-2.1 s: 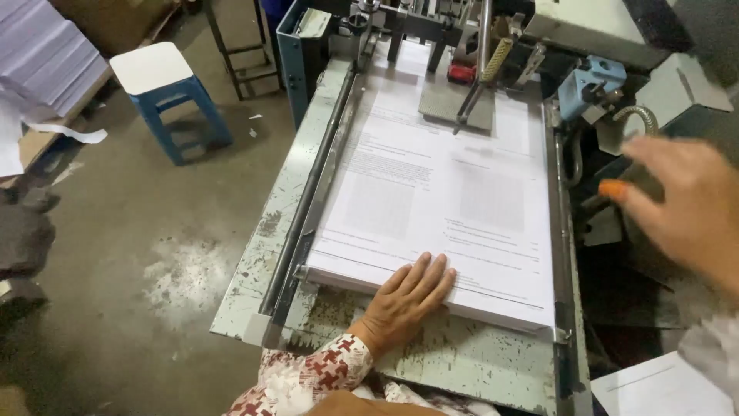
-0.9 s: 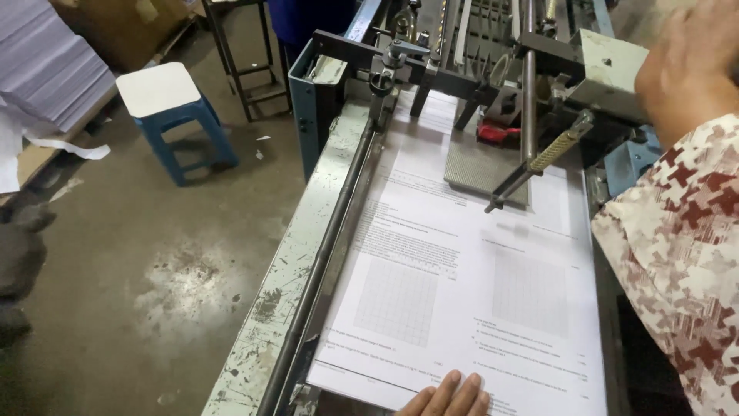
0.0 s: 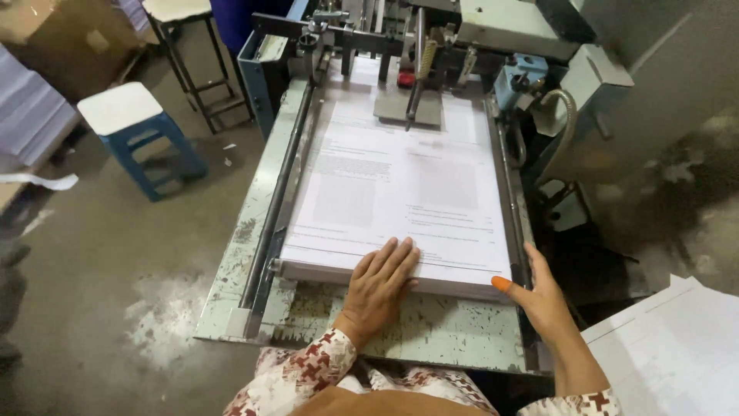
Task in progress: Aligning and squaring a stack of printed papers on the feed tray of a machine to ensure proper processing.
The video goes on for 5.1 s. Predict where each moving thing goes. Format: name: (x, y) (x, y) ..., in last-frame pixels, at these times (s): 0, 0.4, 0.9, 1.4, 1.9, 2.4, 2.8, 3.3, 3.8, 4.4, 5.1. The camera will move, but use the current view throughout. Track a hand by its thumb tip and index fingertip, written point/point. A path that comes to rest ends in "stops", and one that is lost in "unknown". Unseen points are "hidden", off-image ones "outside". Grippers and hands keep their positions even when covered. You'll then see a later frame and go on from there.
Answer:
left hand: (413, 278)/(418, 249) (408, 281)/(418, 254) (388, 275)/(415, 254) (388, 284)/(425, 273) (373, 293)/(420, 265) (369, 287)/(423, 264) (371, 285)/(420, 265) (360, 282)/(403, 258) (368, 279)/(409, 257) (378, 274)/(406, 258) (362, 283)/(409, 254)
right hand: (495, 278)/(528, 242) (479, 275)/(519, 231) (483, 274)/(519, 230) (477, 268)/(520, 229) (480, 264)/(520, 230) (510, 273)/(526, 245) (549, 297)/(539, 284) (484, 320)/(513, 265) (473, 293)/(487, 257) (475, 304)/(492, 282) (476, 309)/(498, 270)

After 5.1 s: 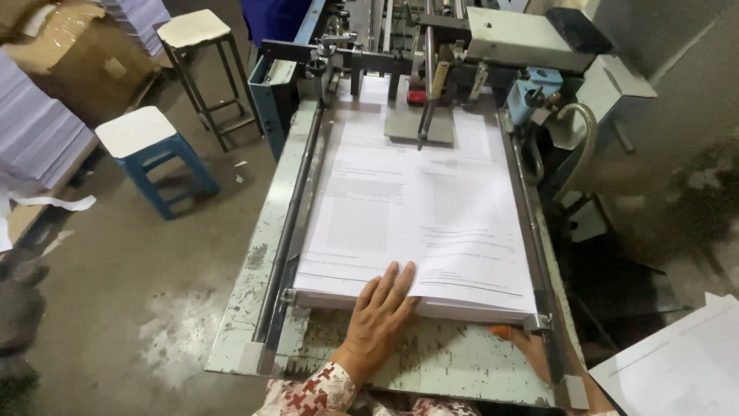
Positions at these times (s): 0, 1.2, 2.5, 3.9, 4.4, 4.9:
left hand: (376, 314)/(425, 287) (419, 305)/(417, 292) (391, 304)/(417, 290) (409, 303)/(422, 279) (401, 303)/(424, 279) (387, 307)/(426, 283)
right hand: (496, 334)/(517, 291) (516, 348)/(513, 320) unknown

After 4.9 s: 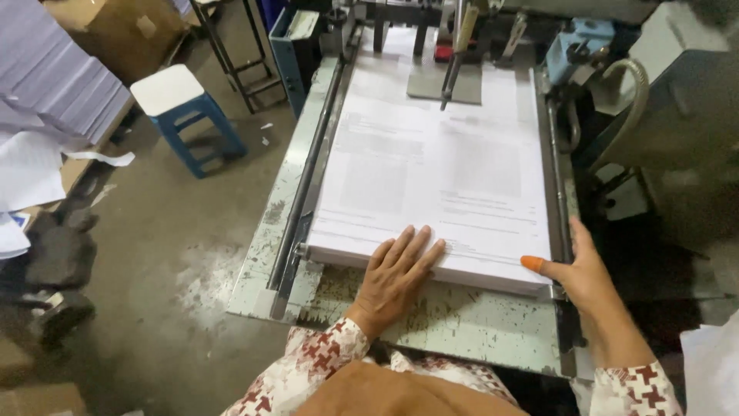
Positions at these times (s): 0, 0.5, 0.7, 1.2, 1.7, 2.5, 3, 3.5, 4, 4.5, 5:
left hand: (401, 269)/(440, 245) (394, 268)/(440, 245) (397, 266)/(438, 245) (404, 261)/(438, 244) (424, 262)/(437, 242) (420, 262)/(437, 242) stops
right hand: (526, 261)/(567, 215) (598, 254)/(583, 240) (574, 260)/(568, 250) (563, 264)/(568, 249) (560, 269)/(564, 250) (557, 268)/(561, 251) (560, 270)/(564, 250) (560, 267)/(565, 252) (557, 266)/(559, 250) (558, 265)/(560, 252) (557, 260)/(555, 254)

